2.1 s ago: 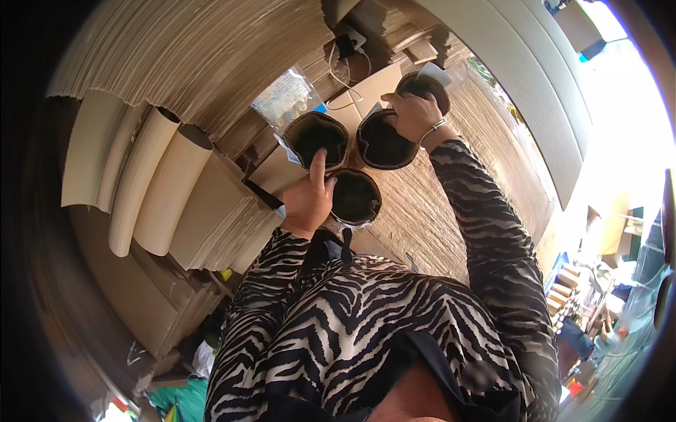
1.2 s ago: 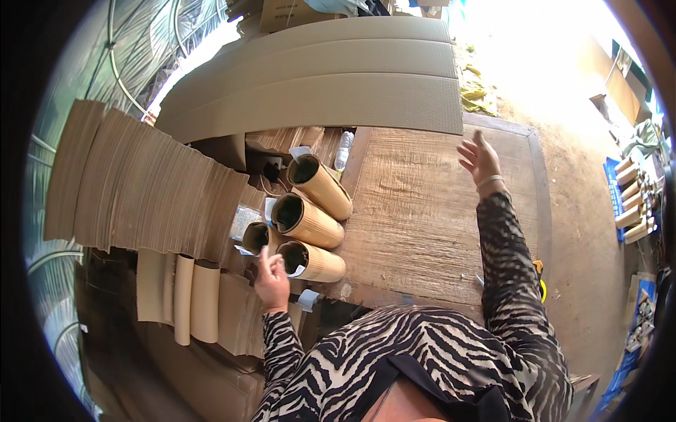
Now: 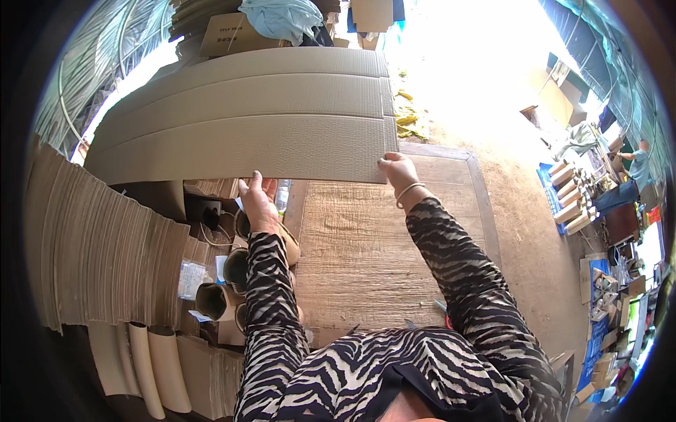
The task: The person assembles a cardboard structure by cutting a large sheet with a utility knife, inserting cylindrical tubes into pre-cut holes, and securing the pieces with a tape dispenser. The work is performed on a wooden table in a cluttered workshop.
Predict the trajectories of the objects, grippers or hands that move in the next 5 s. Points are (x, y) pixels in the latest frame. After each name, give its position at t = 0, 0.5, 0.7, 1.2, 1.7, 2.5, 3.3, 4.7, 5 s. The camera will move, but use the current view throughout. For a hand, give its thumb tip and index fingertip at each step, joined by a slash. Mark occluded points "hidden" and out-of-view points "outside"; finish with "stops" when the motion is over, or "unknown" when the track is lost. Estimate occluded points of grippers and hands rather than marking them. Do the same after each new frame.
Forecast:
large creased cardboard sheet: (254, 116) (230, 129) (233, 129) (249, 123) (268, 107) (388, 171) (401, 182) (361, 177) (368, 181)
left hand: (256, 171)/(249, 168) (252, 167)/(251, 165) (225, 177)/(229, 172) (299, 152)/(304, 149) (222, 137)/(232, 130) (337, 211)/(328, 211) (350, 237)/(340, 239) (350, 237)/(351, 244) (351, 237)/(351, 242)
right hand: (375, 160)/(381, 156) (384, 139)/(384, 144) (409, 120)/(405, 118) (522, 136)/(512, 130) (526, 107)/(516, 104) (524, 256)/(520, 248) (488, 261)/(492, 260) (459, 326)/(461, 320) (453, 329)/(456, 316)

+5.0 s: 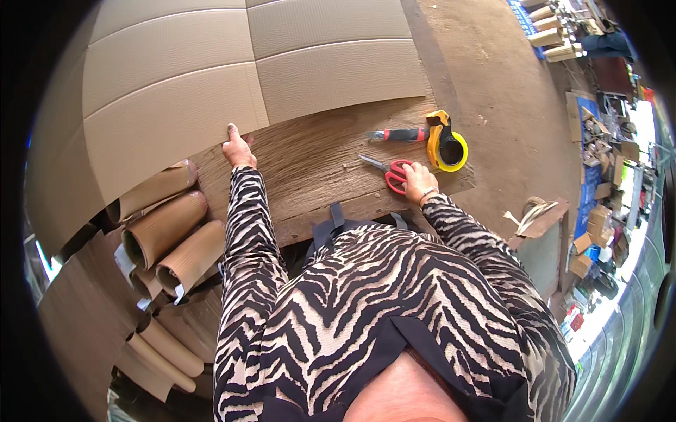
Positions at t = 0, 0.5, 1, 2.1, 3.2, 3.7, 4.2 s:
large creased cardboard sheet: (195, 63) (181, 86) (181, 86) (181, 86) (181, 86) (140, 92) (148, 82)
corrugated cardboard tube: (153, 191) (153, 191) (153, 191) (135, 180) (289, 161) (455, 97) outside
corrugated cardboard tube: (164, 228) (164, 228) (164, 228) (160, 219) (268, 225) (366, 157) outside
left hand: (229, 124)/(236, 127) (277, 186)/(277, 186) (266, 262)/(268, 260) (260, 236)/(259, 230) (256, 210)/(251, 198) (228, 130)/(231, 126) (222, 169)/(221, 166)
right hand: (405, 186)/(405, 168) (402, 175)/(394, 159) (403, 175)/(393, 151) (146, 216)/(146, 197) (269, 211)/(287, 200) (438, 127)/(455, 133) outside

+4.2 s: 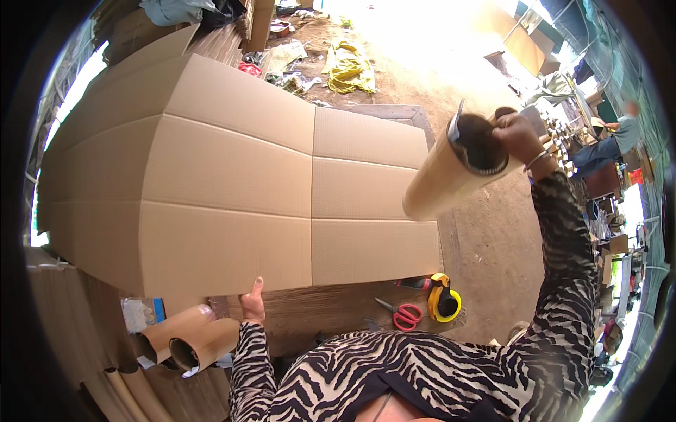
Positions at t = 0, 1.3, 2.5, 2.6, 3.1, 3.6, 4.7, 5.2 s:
large creased cardboard sheet: (222, 174) (165, 196) (165, 196) (165, 196) (165, 196) (162, 156) (144, 241) (154, 267)
corrugated cardboard tube: (504, 118) (432, 94) stops
corrugated cardboard tube: (454, 169) (396, 98) stops
corrugated cardboard tube: (169, 332) (169, 332) (174, 329) (178, 330) (184, 351) (281, 358) (385, 323) (445, 237)
corrugated cardboard tube: (204, 345) (204, 345) (218, 348) (221, 348) (223, 391) (274, 379) (334, 343) (388, 276)
small white paper label: (145, 362) (145, 362) (164, 352) (169, 355) (152, 364) (271, 400) (388, 336) (449, 236)
left hand: (259, 278)/(256, 273) (278, 308)/(277, 308) (248, 366)/(247, 362) (246, 362)/(246, 357) (137, 306)/(143, 297) (79, 222)/(81, 213) unknown
right hand: (493, 131)/(497, 135) (376, 139)/(379, 127) (195, 347)/(195, 345) (202, 349)/(202, 347) (207, 376)/(208, 373) (296, 376)/(306, 381) (365, 335)/(369, 333) (418, 257)/(423, 257)

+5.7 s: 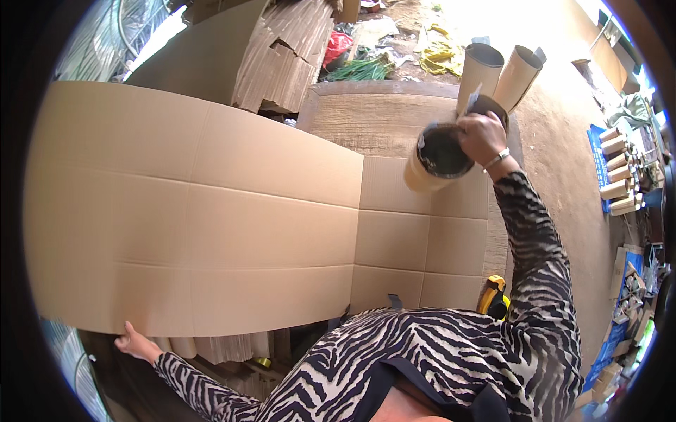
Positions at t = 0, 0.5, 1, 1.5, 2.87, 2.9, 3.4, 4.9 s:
large creased cardboard sheet: (232, 227) (270, 238) (292, 249) (300, 238) (299, 252) (300, 253) (298, 252) (272, 242)
corrugated cardboard tube: (483, 116) (435, 100) (424, 113) stops
corrugated cardboard tube: (437, 157) (400, 99) (380, 110) stops
small white paper label: (472, 100) hidden hidden hidden (419, 66) (419, 66) (419, 66) hidden
left hand: (122, 322)/(115, 330) (339, 274)/(342, 257) (361, 262)/(369, 233) (344, 252)/(354, 224) (424, 286)/(422, 281) (423, 286)/(423, 281) (425, 287)/(422, 282) (329, 234)/(326, 216)
right hand: (456, 131)/(463, 132) (422, 73)/(426, 71) (462, 240)/(468, 226) (445, 304)/(464, 302) (461, 270)/(475, 261) (461, 278)/(476, 269) (467, 300)/(483, 294) (464, 297)/(468, 298)

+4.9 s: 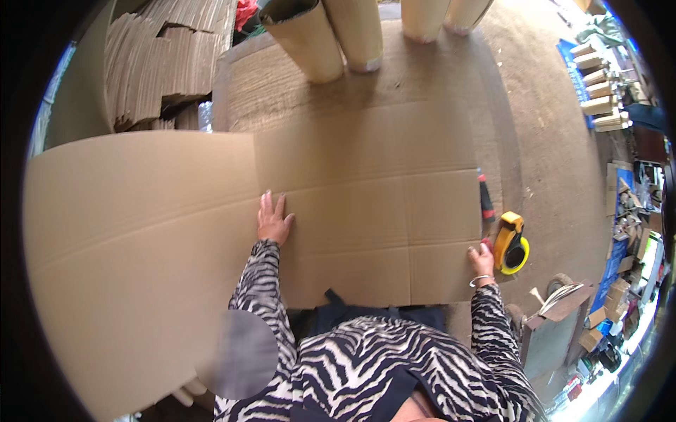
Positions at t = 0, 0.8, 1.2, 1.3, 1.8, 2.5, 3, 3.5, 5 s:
large creased cardboard sheet: (232, 248) (238, 230) stops
corrugated cardboard tube: (356, 32) (347, 5) (412, 38) (427, 66) (395, 205) (398, 196) (408, 200) (412, 205) (414, 203)
small white paper label: hidden outside (309, 50) (309, 83) (317, 240) hidden hidden hidden (339, 215)
left hand: (292, 215)/(282, 195) (301, 191)/(280, 179) (300, 188)/(280, 177) (300, 186)/(280, 176) (286, 173)/(281, 165) (431, 220)/(441, 171) (436, 222)/(449, 175) (434, 225)/(447, 177) (329, 221)/(324, 216)
right hand: (469, 247)/(474, 247) (365, 1)/outside (462, 36)/(466, 28) (474, 59)/(477, 48) (355, 259)/(344, 252) (439, 223)/(444, 207) (444, 224)/(446, 211) (454, 227)/(481, 205) (473, 217)/(469, 183)

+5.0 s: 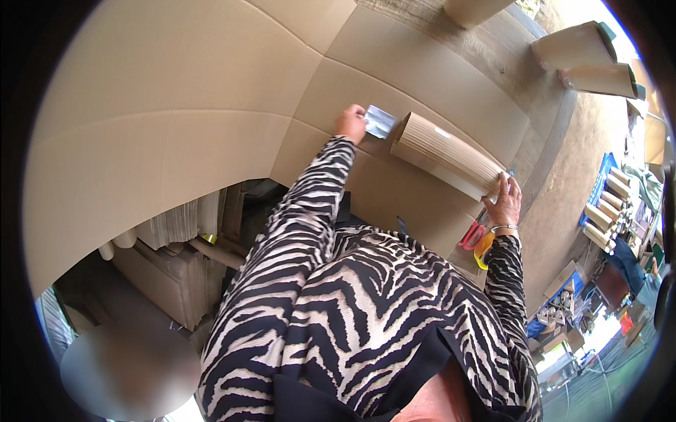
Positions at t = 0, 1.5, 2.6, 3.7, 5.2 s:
red-handled scissors: (472, 234) (479, 218) (475, 231) stops
red and black utility knife: (501, 189) (501, 189) (501, 189) (511, 185) (427, 208)
small white paper label: (379, 121) (525, 166) stops
left hand: (365, 121)/(363, 114) (467, 184)/(499, 154) (466, 188)/(500, 170) (474, 183)/(498, 154) (379, 141)/(387, 126)
right hand: (485, 201)/(501, 174) (468, 214)/(479, 213) (462, 192)/(462, 184) (506, 191)/(513, 189) (420, 214)/(427, 211)

